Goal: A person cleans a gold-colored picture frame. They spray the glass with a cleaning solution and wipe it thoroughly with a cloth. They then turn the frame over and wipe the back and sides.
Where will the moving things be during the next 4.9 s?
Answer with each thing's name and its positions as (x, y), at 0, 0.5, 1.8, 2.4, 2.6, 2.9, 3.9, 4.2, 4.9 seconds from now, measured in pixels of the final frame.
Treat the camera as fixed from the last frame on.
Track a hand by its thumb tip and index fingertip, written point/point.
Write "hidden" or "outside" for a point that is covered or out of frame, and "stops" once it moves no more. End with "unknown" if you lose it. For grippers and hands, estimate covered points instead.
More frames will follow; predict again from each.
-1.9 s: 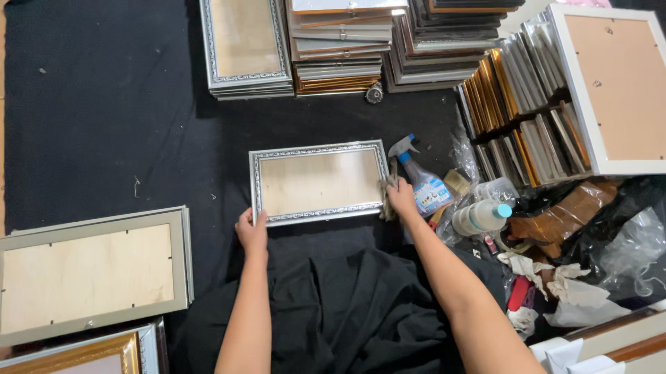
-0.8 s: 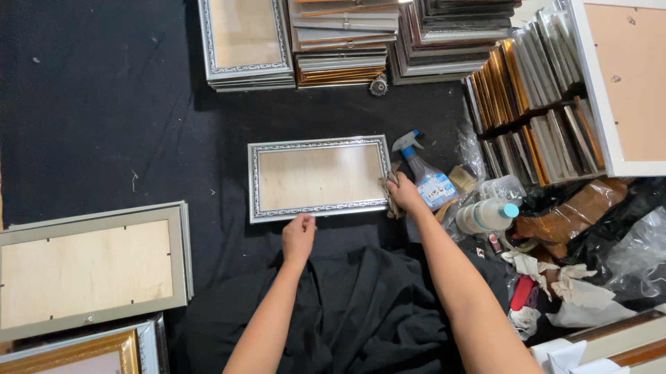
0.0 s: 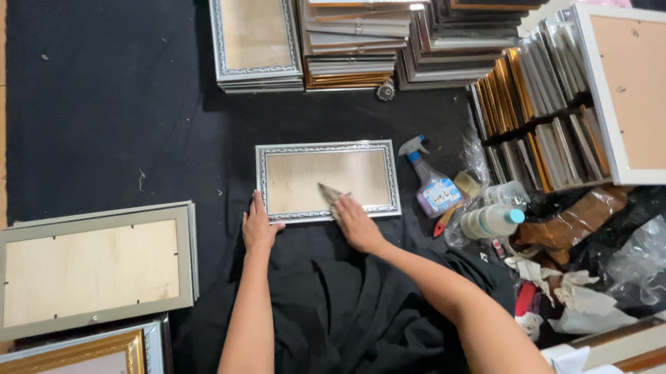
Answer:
small gray-brown wiping cloth: (332, 196) (274, 207) (343, 187) (357, 176) (373, 164) (385, 179) (388, 175) (391, 164) (303, 187)
left hand: (283, 227)/(255, 191) (267, 227)/(251, 187) (333, 222)/(331, 199) (338, 232)/(325, 200) (329, 221)/(308, 194) (328, 211)/(316, 200) (204, 206)/(165, 198) (259, 211)/(230, 197) (297, 221)/(256, 196)
right hand: (339, 220)/(334, 201) (290, 227)/(272, 210) (349, 207)/(346, 188) (362, 195)/(357, 177) (378, 176)/(377, 163) (386, 168)/(387, 157) (396, 168)/(401, 158) (394, 171)/(397, 164) (307, 211)/(300, 190)

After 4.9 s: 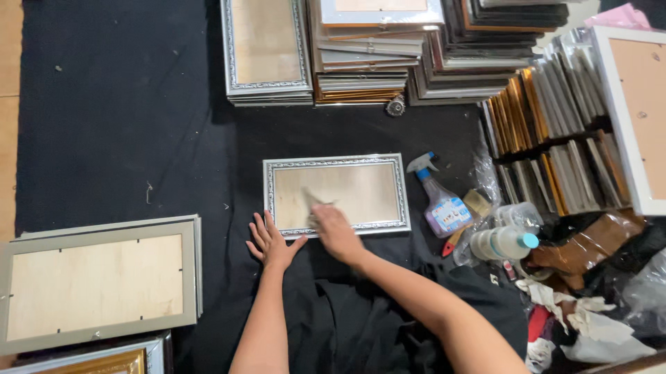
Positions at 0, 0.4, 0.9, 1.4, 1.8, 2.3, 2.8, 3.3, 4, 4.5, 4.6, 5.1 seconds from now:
small gray-brown wiping cloth: (314, 204) (273, 160) (263, 161) (378, 152) (326, 158) (340, 174) (293, 197) (392, 196) (322, 154) (265, 201) (270, 208) (295, 182)
right hand: (318, 228)/(311, 207) (277, 178)/(273, 160) (268, 173)/(266, 157) (371, 163)/(369, 153) (316, 168)/(321, 154) (343, 192)/(339, 188) (295, 219)/(290, 202) (394, 215)/(397, 199) (313, 172)/(315, 155) (267, 223)/(257, 210) (273, 229)/(265, 218) (298, 203)/(290, 185)

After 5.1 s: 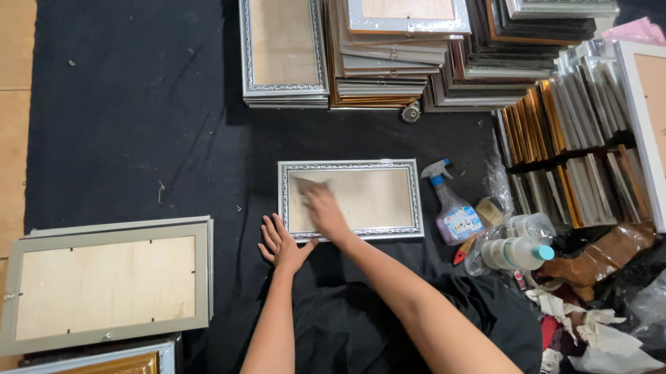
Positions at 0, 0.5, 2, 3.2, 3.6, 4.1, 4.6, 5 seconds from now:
small gray-brown wiping cloth: (307, 186) (323, 224) (286, 224) (410, 228) (361, 199) (276, 177) (274, 185) (302, 163)
left hand: (318, 243)/(274, 215) (319, 246)/(277, 212) (262, 229)/(253, 219) (307, 240)/(277, 222) (320, 244)/(280, 221) stops
right hand: (309, 207)/(302, 189) (332, 242)/(321, 232) (279, 248)/(271, 234) (415, 220)/(425, 214) (350, 222)/(351, 204) (282, 190)/(277, 175) (279, 197)/(276, 182) (309, 179)/(305, 165)

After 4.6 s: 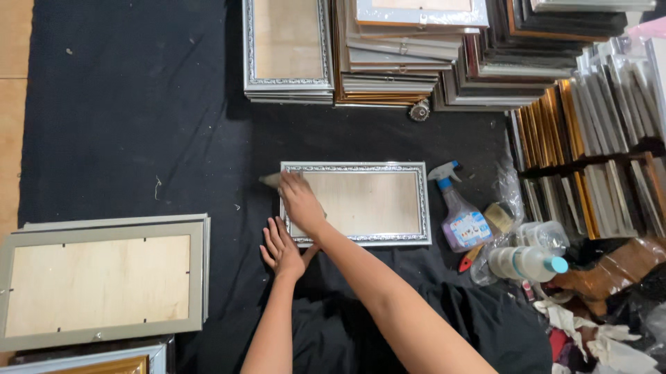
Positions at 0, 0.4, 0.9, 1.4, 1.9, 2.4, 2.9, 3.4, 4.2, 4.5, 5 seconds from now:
small gray-brown wiping cloth: (274, 181) (304, 159) (404, 157) (418, 194) (378, 207) (354, 204) (305, 192) (407, 161) (307, 157) (410, 155) (421, 184)
right hand: (279, 194)/(276, 179) (311, 176)/(307, 161) (407, 168)/(410, 155) (411, 213)/(422, 196) (373, 224)/(378, 210) (353, 217)/(351, 204) (287, 207)/(286, 191) (400, 170)/(402, 157) (309, 176)/(302, 167) (410, 170)/(413, 157) (406, 201)/(415, 186)

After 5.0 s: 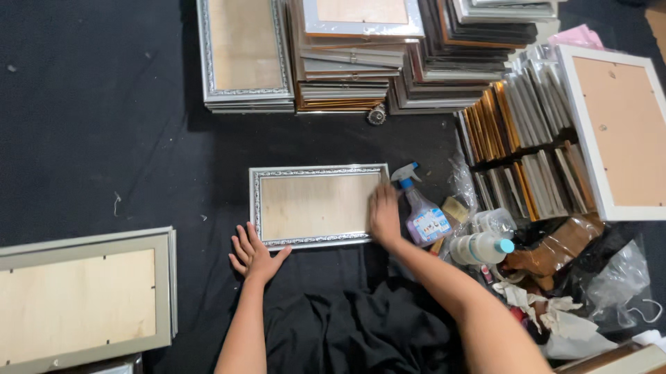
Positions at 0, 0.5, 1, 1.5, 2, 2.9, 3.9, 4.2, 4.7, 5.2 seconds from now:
small gray-brown wiping cloth: (383, 183) (379, 200) (377, 165) (378, 165) (251, 172) (262, 204) (371, 203) (326, 207) (365, 211) (372, 209)
left hand: (291, 251)/(248, 224) (291, 250)/(249, 223) (292, 250)/(249, 223) (292, 250)/(249, 224) (291, 250)/(249, 224) (290, 252)/(250, 225) (290, 254)/(248, 227) (283, 256)/(249, 226) (285, 256)/(251, 225) (338, 269)/(342, 241)
right hand: (370, 200)/(377, 185) (374, 225)/(380, 203) (370, 186)/(377, 168) (366, 180)/(372, 164) (245, 191)/(239, 179) (264, 226)/(250, 217) (368, 221)/(365, 209) (320, 233)/(315, 218) (362, 230)/(359, 218) (365, 229)/(369, 216)

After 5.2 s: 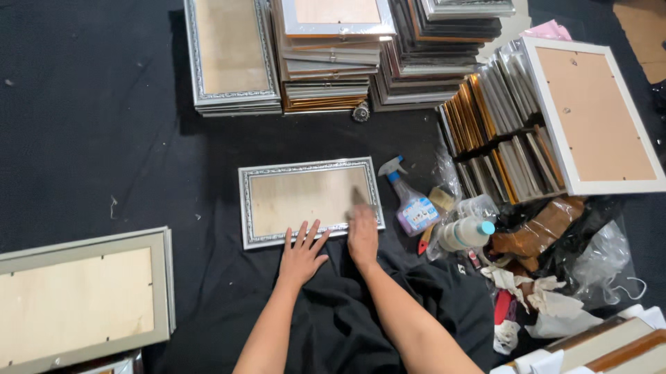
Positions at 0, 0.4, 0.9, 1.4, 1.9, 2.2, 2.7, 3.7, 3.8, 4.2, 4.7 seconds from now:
small gray-brown wiping cloth: (359, 201) (366, 148) (367, 191) (364, 166) (363, 152) (256, 161) (365, 150) (358, 159) (346, 159) (245, 184) (246, 189)
left hand: (329, 258)/(331, 231) (329, 253)/(326, 226) (332, 248)/(324, 225) (335, 252)/(329, 224) (336, 255)/(332, 228) (334, 257)/(329, 237) (311, 233)/(291, 224) (291, 231)/(255, 211) (293, 233)/(255, 211) (286, 242)/(239, 213) (269, 200)/(253, 184)
right hand: (354, 220)/(357, 207) (353, 159)/(356, 146) (355, 213)/(360, 195) (352, 187)/(354, 169) (350, 160)/(348, 151) (246, 180)/(248, 163) (359, 160)/(363, 154) (346, 174)/(345, 165) (333, 175)/(332, 165) (245, 208)/(234, 194) (296, 240)/(287, 223)

